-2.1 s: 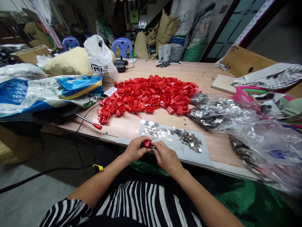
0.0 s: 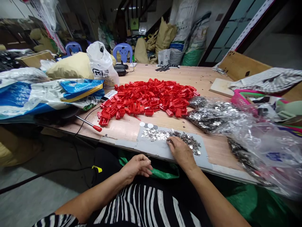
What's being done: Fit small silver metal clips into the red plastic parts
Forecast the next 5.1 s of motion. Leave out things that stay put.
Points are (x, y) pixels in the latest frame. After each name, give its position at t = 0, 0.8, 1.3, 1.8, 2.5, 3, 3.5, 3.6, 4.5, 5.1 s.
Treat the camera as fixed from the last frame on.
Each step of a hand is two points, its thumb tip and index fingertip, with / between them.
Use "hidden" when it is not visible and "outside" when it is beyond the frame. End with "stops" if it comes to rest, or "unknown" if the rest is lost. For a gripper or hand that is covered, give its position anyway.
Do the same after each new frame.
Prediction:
red plastic housing: hidden (123, 116) (133, 132) (145, 143) (147, 149) (148, 150) (151, 155) (152, 157) (148, 150) (148, 150)
small yellow-handled screwdriver: hidden hidden hidden hidden hidden (162, 145) (163, 151) (163, 152) hidden hidden
small silver metal clip: hidden hidden (166, 142) (153, 142) (152, 146) hidden hidden hidden hidden hidden
left hand: (152, 159)/(149, 162) (125, 118)/(124, 116) (134, 135)/(134, 129) (143, 146)/(145, 137) (147, 151)/(150, 146) (148, 153)/(150, 147) (151, 157)/(155, 152) (151, 159)/(155, 154) (149, 154)/(144, 146) (148, 153)/(146, 146)
right hand: (169, 141)/(167, 140) (170, 143)/(167, 140) (168, 142)/(167, 141) (156, 143)/(154, 142) (154, 148)/(152, 148) (157, 147)/(153, 147) (154, 152)/(159, 152) (155, 154)/(160, 154) (167, 143)/(167, 142) (168, 138)/(167, 139)

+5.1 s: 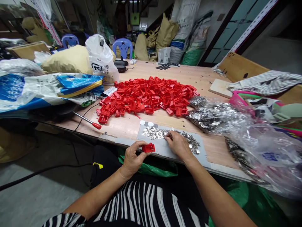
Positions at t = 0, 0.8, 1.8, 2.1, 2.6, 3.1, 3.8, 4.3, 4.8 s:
small yellow-handled screwdriver: hidden (174, 144) (168, 146) (165, 149) (160, 153) (158, 152) (163, 151) (162, 153) (158, 151)
small silver metal clip: (164, 137) (165, 141) (163, 147) (161, 145) hidden hidden hidden hidden hidden
left hand: (149, 152)/(147, 144) (154, 152)/(153, 144) (154, 149)/(153, 139) (157, 152)/(154, 142) (156, 153)/(159, 143) (157, 153)/(160, 144) (156, 151)/(154, 141) (155, 150)/(153, 140) (153, 151)/(159, 141)
right hand: (168, 137)/(167, 138) (164, 142)/(165, 141) (164, 148)/(162, 147) (165, 151)/(161, 147) (163, 154)/(159, 153) (162, 154)/(158, 154) (165, 152)/(161, 151) (164, 154)/(160, 152) (162, 152)/(159, 151)

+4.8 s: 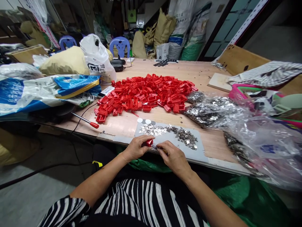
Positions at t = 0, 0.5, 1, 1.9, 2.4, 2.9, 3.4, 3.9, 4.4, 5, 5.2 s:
red plastic housing: (149, 143) (149, 143) (149, 143) (148, 142) (145, 145) (146, 145) (149, 147) (148, 160) hidden hidden hidden
red plastic housing: hidden hidden hidden hidden (146, 109) (146, 109) (146, 109) (146, 109) (146, 109) (146, 108) (141, 120)
left hand: (151, 147)/(156, 138) (151, 148)/(155, 140) (151, 147)/(154, 140) (152, 147)/(153, 139) (150, 149)/(148, 142) (144, 140)/(146, 142) (146, 141)/(149, 143) (149, 154)/(149, 155) (142, 154)/(149, 161) (145, 154)/(148, 155) (139, 141)/(141, 138)
right hand: (159, 149)/(156, 147) (158, 149)/(155, 148) (157, 147)/(154, 147) (157, 148)/(154, 147) (161, 148)/(156, 142) (155, 149)/(149, 138) (156, 148)/(150, 142) (158, 147)/(153, 149) (157, 129)/(154, 130) (147, 115)/(144, 114) (146, 127)/(142, 126)

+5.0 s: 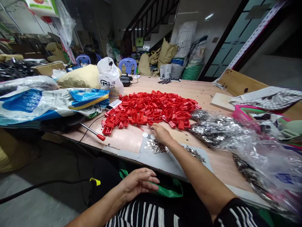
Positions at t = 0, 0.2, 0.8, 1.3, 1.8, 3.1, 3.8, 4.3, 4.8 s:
red plastic housing: (151, 124) (147, 136) (153, 165) (152, 167) (154, 168) (155, 170) stops
left hand: (151, 172)/(153, 174) (145, 158)/(146, 155) (154, 164)/(152, 160) (153, 165)/(151, 161) (155, 167)/(153, 162) (157, 169)/(154, 164) stops
right hand: (152, 130)/(149, 129) (152, 143)/(147, 141) (184, 151)/(182, 148) (180, 154)/(178, 155) (182, 152)/(180, 152) (178, 155)/(178, 155) (187, 151)/(185, 150) (174, 154)/(175, 152) (180, 153)/(180, 155)

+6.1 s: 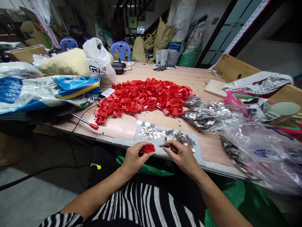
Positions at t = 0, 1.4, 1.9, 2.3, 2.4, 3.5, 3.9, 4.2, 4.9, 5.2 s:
red plastic housing: (148, 149) (151, 153) (151, 154) (149, 156) (149, 156) (143, 146) (144, 146) (144, 147) (145, 145) (146, 146)
small yellow-handled screwdriver: (169, 146) (163, 150) (161, 151) (160, 152) (160, 152) hidden hidden hidden (166, 139) (162, 144)
small silver metal clip: hidden hidden hidden hidden hidden hidden hidden hidden (157, 137) (153, 144)
left hand: (152, 153)/(151, 144) (154, 157)/(155, 149) (154, 158)/(154, 150) (153, 160)/(152, 152) (152, 160)/(151, 152) (144, 150)/(143, 143) (146, 149)/(144, 142) (146, 150)/(144, 142) (146, 147)/(145, 138) (147, 145)/(146, 136)
right hand: (165, 147)/(164, 147) (155, 150)/(159, 150) (154, 152)/(157, 151) (154, 155)/(155, 152) (154, 156)/(154, 153) (158, 135)/(158, 136) (162, 136)/(161, 136) (160, 136)/(159, 136) (160, 139)/(158, 138) (155, 144)/(153, 145)

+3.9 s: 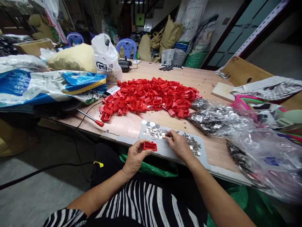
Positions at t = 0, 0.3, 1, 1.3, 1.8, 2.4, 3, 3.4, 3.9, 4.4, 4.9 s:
red plastic housing: (150, 146) (150, 147) (151, 145) (152, 146) (152, 146) (150, 145) (150, 146) (150, 146) (153, 149) (155, 153) (151, 162)
small yellow-handled screwdriver: hidden hidden (172, 140) (168, 146) (165, 150) (161, 150) (155, 150) (155, 149) (160, 154) hidden hidden
small silver metal clip: hidden hidden (163, 138) (159, 145) (157, 149) hidden hidden hidden hidden hidden hidden
left hand: (152, 150)/(149, 142) (152, 150)/(149, 142) (152, 147)/(151, 138) (153, 146)/(152, 136) (154, 145)/(153, 136) (153, 150)/(155, 141) (154, 151)/(157, 142) (154, 151)/(155, 142) (152, 143)/(149, 146) (152, 145)/(153, 147) (149, 155)/(147, 158)
right hand: (167, 137)/(166, 136) (165, 137)/(163, 137) (165, 140)/(163, 139) (161, 145)/(159, 146) (159, 152)/(156, 151) (161, 151)/(157, 147) (159, 151)/(156, 151) (158, 150)/(155, 149) (162, 154)/(155, 144) (162, 153)/(154, 149) (176, 145)/(176, 142)

